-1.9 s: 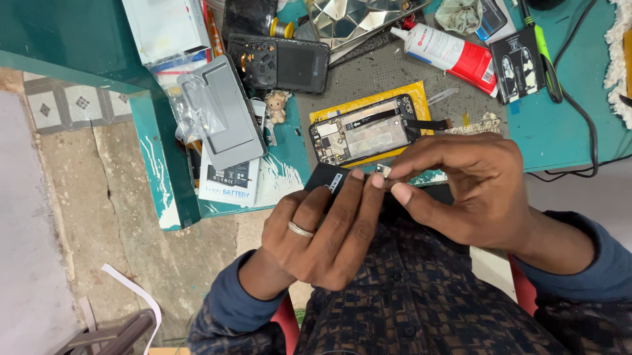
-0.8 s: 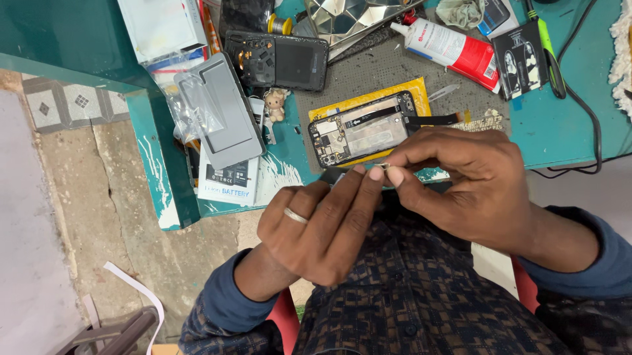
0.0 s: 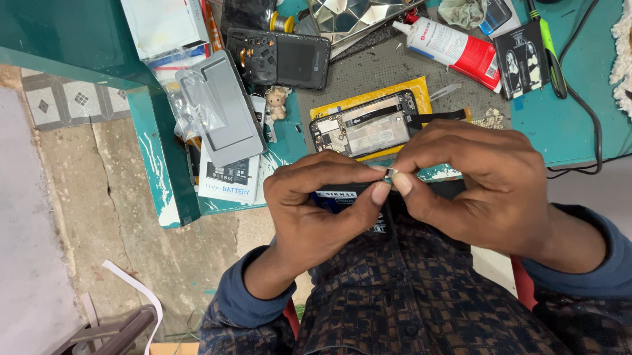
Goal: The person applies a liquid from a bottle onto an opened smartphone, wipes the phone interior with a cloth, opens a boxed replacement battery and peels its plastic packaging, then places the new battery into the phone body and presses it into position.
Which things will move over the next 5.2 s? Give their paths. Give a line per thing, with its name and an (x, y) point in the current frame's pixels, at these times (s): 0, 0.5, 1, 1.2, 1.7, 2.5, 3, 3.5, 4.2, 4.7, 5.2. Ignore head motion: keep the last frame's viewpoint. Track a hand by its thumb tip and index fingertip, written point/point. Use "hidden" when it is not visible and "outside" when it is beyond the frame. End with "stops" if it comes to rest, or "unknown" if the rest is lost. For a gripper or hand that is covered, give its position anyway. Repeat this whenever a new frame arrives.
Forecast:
black and blue phone battery: (354, 202) (357, 202) (360, 206) (359, 206) (357, 217) (331, 191) (330, 192) (366, 189) (393, 205) (395, 193) (394, 202)
small white connector cover: (389, 174) (386, 168) (385, 161) (384, 160) (376, 165) (503, 102) hidden hidden hidden hidden hidden
left hand: (383, 190)/(374, 170) (380, 179)/(372, 168) (372, 167)/(371, 165) (371, 166)/(372, 163) (356, 162)/(364, 160) (309, 148)/(321, 125) (322, 170)/(311, 133) (357, 175)/(329, 134) (373, 188)/(383, 175) (375, 185)/(377, 167) (372, 193)/(367, 164)
right hand: (394, 180)/(399, 165) (387, 179)/(394, 163) (386, 170)/(394, 159) (388, 167)/(394, 156) (386, 172)/(386, 159) (514, 113)/(517, 103) (499, 154)/(486, 115) (505, 167)/(498, 165) (418, 188)/(384, 188) (407, 205)/(387, 185) (407, 209)/(404, 204)

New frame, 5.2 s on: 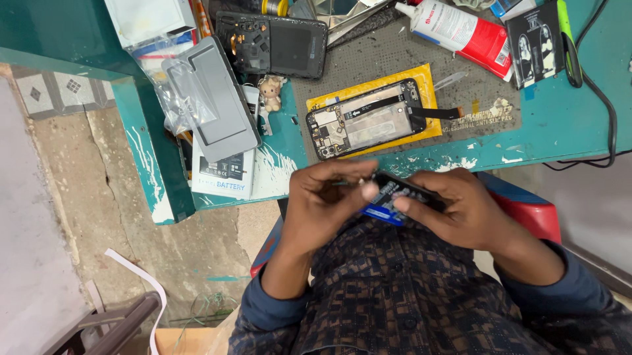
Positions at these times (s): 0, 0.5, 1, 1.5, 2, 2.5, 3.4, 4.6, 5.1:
black and blue phone battery: (395, 197) (461, 129) (479, 161) (515, 80) (381, 123) (386, 125) (386, 129) (383, 129) (380, 131)
yellow padded packet: (374, 112) (373, 114) (375, 120) (369, 122) (362, 126) stops
left hand: (371, 188)/(366, 158) (337, 163)/(306, 127) (338, 149)/(329, 104) (419, 186)/(428, 136) (432, 192)/(445, 151) (433, 190)/(450, 156) (381, 167)/(356, 145) (384, 166)/(364, 146) (389, 169)/(366, 139)
right hand: (408, 203)/(405, 198) (483, 121)/(458, 115) (505, 169)/(486, 154) (535, 91)/(532, 70) (401, 118)/(389, 96) (405, 116)/(394, 99) (403, 120)/(394, 104) (397, 120)/(391, 103) (386, 119)/(386, 99)

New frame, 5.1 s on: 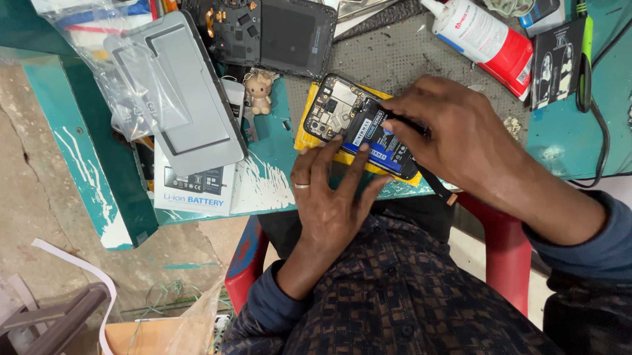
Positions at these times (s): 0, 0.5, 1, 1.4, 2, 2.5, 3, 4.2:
black and blue phone battery: (380, 140) (379, 146) (376, 147) (378, 148) (379, 147) (373, 151) (387, 140) (379, 135)
left hand: (385, 179)/(364, 147) (382, 166)/(361, 127) (387, 170)/(366, 129) (389, 171)/(367, 134) (391, 172)/(368, 135) (388, 170)/(368, 136) (388, 168)/(361, 127) (405, 229)/(380, 152)
right hand: (391, 129)/(391, 105) (373, 120)/(374, 102) (392, 135)/(372, 98) (391, 139)/(374, 100) (392, 139)/(374, 101) (401, 135)/(383, 111) (419, 126)/(384, 94) (435, 147)/(413, 127)

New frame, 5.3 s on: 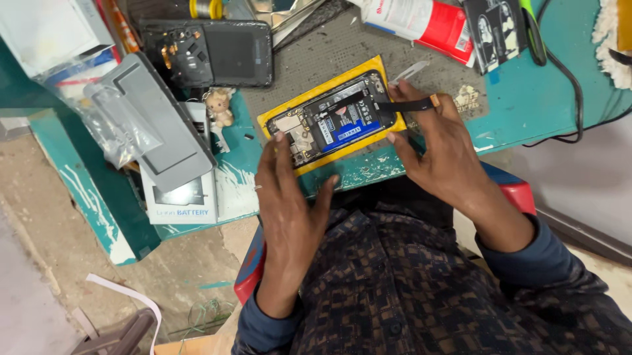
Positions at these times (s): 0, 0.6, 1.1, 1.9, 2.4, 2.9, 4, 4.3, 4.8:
left hand: (330, 177)/(279, 134) (334, 183)/(326, 142) (349, 180)/(333, 130) (354, 165)/(337, 117) (361, 148)/(329, 114) (332, 152)/(329, 108) (336, 149)/(325, 103) (340, 145)/(324, 102) (345, 144)/(329, 109)
right hand: (394, 138)/(398, 91) (384, 162)/(376, 133) (369, 168)/(349, 127) (386, 155)/(371, 113) (383, 161)/(372, 117) (360, 164)/(348, 121) (368, 151)/(358, 107) (364, 157)/(359, 109) (378, 178)/(371, 132)

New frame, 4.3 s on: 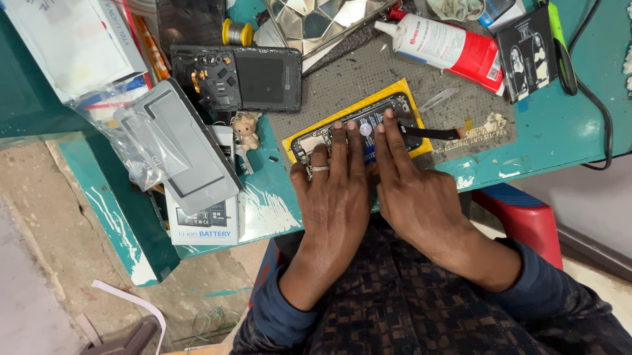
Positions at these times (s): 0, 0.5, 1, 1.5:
left hand: (362, 166)/(348, 124) (367, 166)/(352, 131) (357, 170)/(351, 127) (351, 186)/(349, 146)
right hand: (384, 177)/(382, 131) (399, 199)/(393, 153) (383, 186)/(376, 150) (392, 180)/(376, 145)

